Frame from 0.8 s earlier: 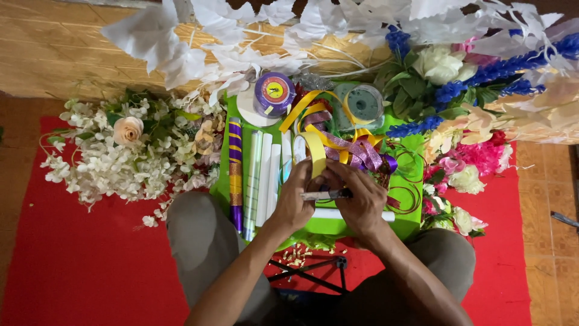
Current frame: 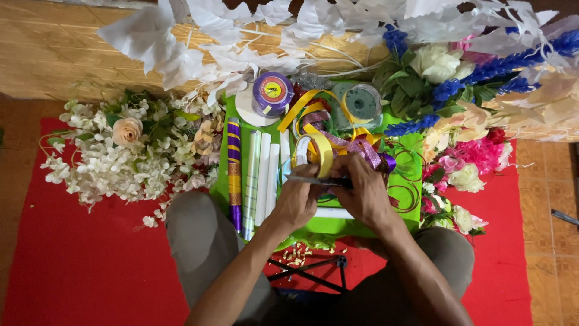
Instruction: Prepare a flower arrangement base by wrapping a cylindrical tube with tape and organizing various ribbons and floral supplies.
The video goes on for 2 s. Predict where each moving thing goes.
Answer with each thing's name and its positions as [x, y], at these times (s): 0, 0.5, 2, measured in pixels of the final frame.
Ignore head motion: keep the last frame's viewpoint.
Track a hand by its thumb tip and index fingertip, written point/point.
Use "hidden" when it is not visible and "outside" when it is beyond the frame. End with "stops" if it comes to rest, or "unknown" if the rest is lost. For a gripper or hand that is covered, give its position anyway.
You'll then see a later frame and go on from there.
black-handled knife: [321, 181] [323, 184] [312, 203]
left hand: [327, 184]/[325, 172] [324, 179]/[326, 166] [320, 196]/[333, 173]

